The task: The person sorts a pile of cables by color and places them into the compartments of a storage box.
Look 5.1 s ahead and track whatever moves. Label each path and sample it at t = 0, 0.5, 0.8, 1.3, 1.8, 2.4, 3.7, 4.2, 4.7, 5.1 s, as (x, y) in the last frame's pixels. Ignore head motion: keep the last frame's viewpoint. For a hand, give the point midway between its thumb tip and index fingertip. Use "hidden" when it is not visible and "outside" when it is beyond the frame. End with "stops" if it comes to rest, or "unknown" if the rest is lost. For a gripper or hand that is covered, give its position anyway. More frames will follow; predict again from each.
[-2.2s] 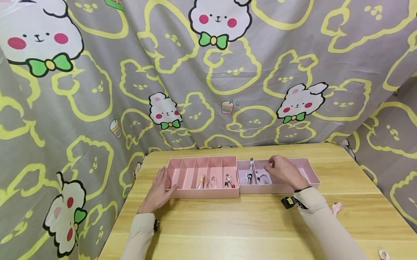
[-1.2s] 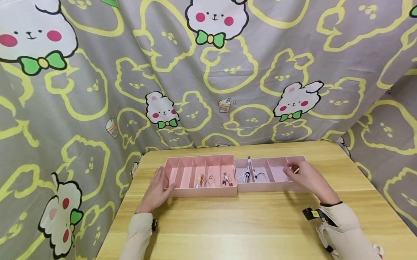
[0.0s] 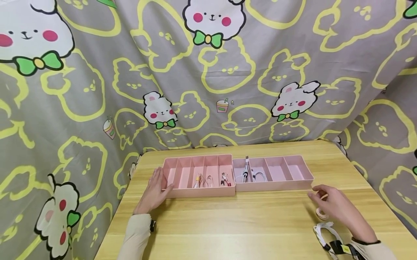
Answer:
white coiled cable with black tie: (327, 237) (327, 237) (327, 237) (327, 237) (325, 237) (324, 235) (323, 228) (322, 223) (322, 216) (321, 210)
right hand: (313, 193) (318, 205) (319, 212) (319, 227) (317, 234) (318, 232) (317, 221) (317, 216) (317, 210) (316, 205)

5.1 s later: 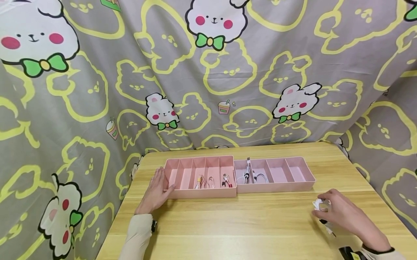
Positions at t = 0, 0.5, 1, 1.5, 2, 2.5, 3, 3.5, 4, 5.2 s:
white coiled cable with black tie: (322, 212) (319, 203) (316, 195) (311, 189) (305, 182) (300, 177) (295, 173) (290, 171) (287, 170) (284, 171)
right hand: (318, 206) (315, 200) (311, 192) (306, 187) (300, 181) (296, 177) (291, 174) (286, 169) (284, 168) (280, 168)

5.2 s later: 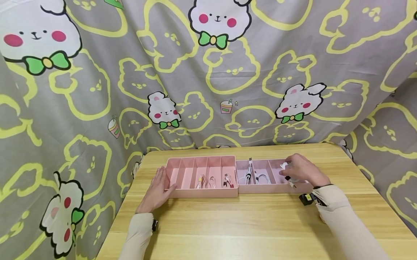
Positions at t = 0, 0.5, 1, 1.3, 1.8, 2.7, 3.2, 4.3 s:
right hand: (283, 169) (281, 172) (280, 170) (280, 170) (281, 169) (290, 167) (298, 169) (326, 186)

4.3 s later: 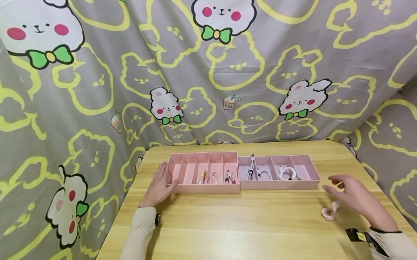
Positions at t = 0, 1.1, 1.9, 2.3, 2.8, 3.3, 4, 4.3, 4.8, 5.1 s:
pale pink bundled cable: (330, 211) (331, 209) (330, 209) (330, 209) (328, 204) (324, 198) (314, 190) (305, 185) (290, 177) (280, 174)
right hand: (328, 183) (331, 208) (330, 210) (329, 209) (329, 203) (324, 197) (312, 189) (304, 183) (290, 174) (279, 171)

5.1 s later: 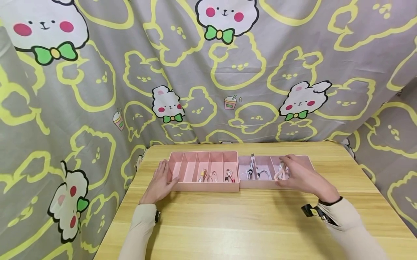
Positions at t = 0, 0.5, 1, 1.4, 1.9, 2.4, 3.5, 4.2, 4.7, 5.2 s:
pale pink bundled cable: (280, 173) (263, 167) (245, 164) (231, 164) (215, 166) (206, 167) (190, 171) stops
right hand: (279, 170) (262, 166) (243, 162) (227, 163) (211, 166) (201, 166) (186, 173) (185, 170) stops

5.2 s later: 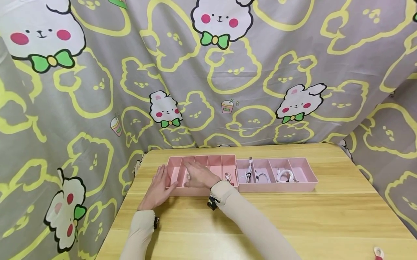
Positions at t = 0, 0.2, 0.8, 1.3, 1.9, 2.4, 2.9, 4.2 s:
right hand: (183, 173) (183, 173) (186, 173) (191, 170) (200, 167) (216, 168) (243, 172) (320, 196)

